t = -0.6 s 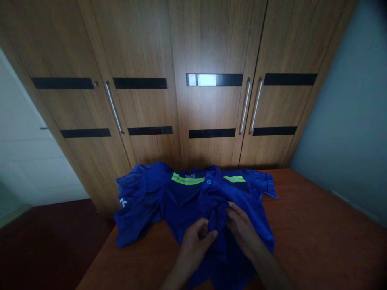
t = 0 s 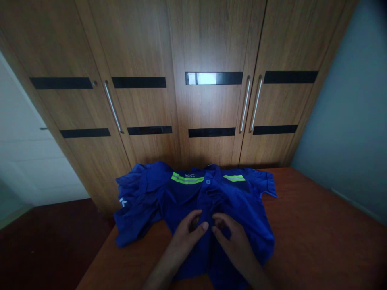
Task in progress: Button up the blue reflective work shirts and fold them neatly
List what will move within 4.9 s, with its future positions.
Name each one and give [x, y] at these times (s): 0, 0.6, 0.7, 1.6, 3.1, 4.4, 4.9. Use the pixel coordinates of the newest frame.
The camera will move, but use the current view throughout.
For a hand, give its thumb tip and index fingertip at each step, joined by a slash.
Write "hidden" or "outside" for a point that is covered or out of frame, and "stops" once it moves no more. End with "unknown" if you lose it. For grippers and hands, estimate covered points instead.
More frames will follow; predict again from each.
left hand: [207, 224]/[206, 213] [173, 220]/[182, 215] [176, 229]/[184, 222] [192, 252]/[202, 236] [214, 234]/[213, 244] [183, 230]/[184, 238] [196, 240]/[198, 243]
right hand: [215, 228]/[211, 218] [228, 208]/[230, 221] [226, 208]/[227, 219] [234, 198]/[233, 206] [219, 233]/[216, 231] [265, 207]/[258, 206] [240, 229]/[232, 219]

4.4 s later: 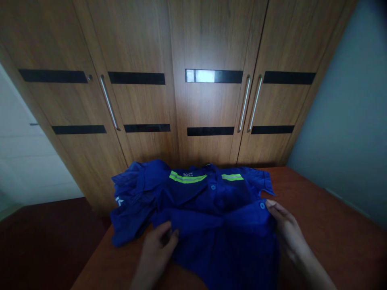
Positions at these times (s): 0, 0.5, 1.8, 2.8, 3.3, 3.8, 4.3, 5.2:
left hand: [182, 229]/[183, 237] [196, 240]/[198, 242] [192, 211]/[199, 206] [211, 213]/[216, 215] [208, 209]/[216, 207] [193, 205]/[197, 209] [210, 203]/[211, 202] [211, 201]/[217, 203]
right hand: [264, 206]/[257, 205] [239, 228]/[231, 218] [259, 200]/[255, 195] [223, 215]/[217, 214] [229, 202]/[223, 198] [247, 202]/[240, 201] [219, 195]/[219, 197] [226, 192]/[225, 194]

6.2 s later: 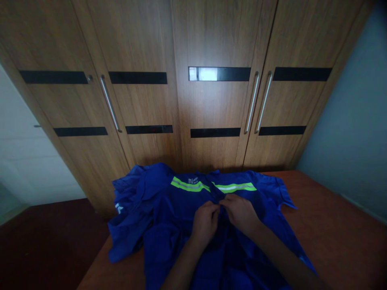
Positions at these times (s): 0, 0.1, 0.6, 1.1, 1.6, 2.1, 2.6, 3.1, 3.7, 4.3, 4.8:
blue work shirt with reflective stripes: [222, 227] [222, 227] [222, 227] [221, 229] [222, 229] [220, 225] [221, 226] [224, 239] [222, 230] [221, 229] [221, 227]
left hand: [216, 210]/[222, 217] [217, 210]/[222, 217] [217, 210]/[223, 215] [216, 210]/[221, 216] [217, 211]/[224, 214] [192, 196]/[193, 201] [198, 214]/[200, 218] [217, 221]/[221, 214] [212, 211]/[219, 215] [212, 209]/[221, 208] [186, 202]/[188, 210]
right hand: [226, 206]/[220, 208] [226, 205]/[220, 207] [226, 204]/[217, 204] [224, 208]/[219, 207] [225, 203]/[222, 204] [260, 186]/[255, 183] [263, 223]/[247, 219] [226, 220]/[217, 214] [224, 212]/[217, 210] [227, 206]/[221, 203] [268, 200]/[262, 198]

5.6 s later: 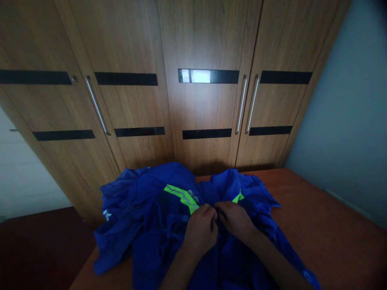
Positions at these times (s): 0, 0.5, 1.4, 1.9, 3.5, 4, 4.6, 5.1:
blue work shirt with reflective stripes: [220, 237] [216, 233] [213, 233] [218, 231] [105, 155] [144, 216] [139, 210] [139, 210]
left hand: [211, 222]/[217, 221] [208, 212]/[216, 209] [206, 211]/[217, 207] [158, 190]/[161, 183] [74, 124]/[64, 134] [143, 178]/[139, 171] [144, 207]/[143, 196] [213, 210]/[217, 210]
right hand: [223, 213]/[215, 209] [226, 202]/[219, 205] [220, 205]/[216, 205] unknown

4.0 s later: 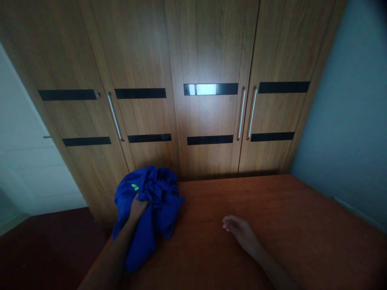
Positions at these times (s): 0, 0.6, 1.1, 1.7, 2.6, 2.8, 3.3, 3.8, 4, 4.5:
blue work shirt with reflective stripes: [154, 208] [151, 200] stops
left hand: [152, 178]/[149, 173] [153, 203]/[152, 193] [214, 211]/[218, 212] [212, 213]/[218, 209] [212, 214]/[219, 212] stops
right hand: [226, 220]/[224, 223] [218, 213]/[216, 216] [209, 208]/[205, 213] [210, 211]/[208, 220] stops

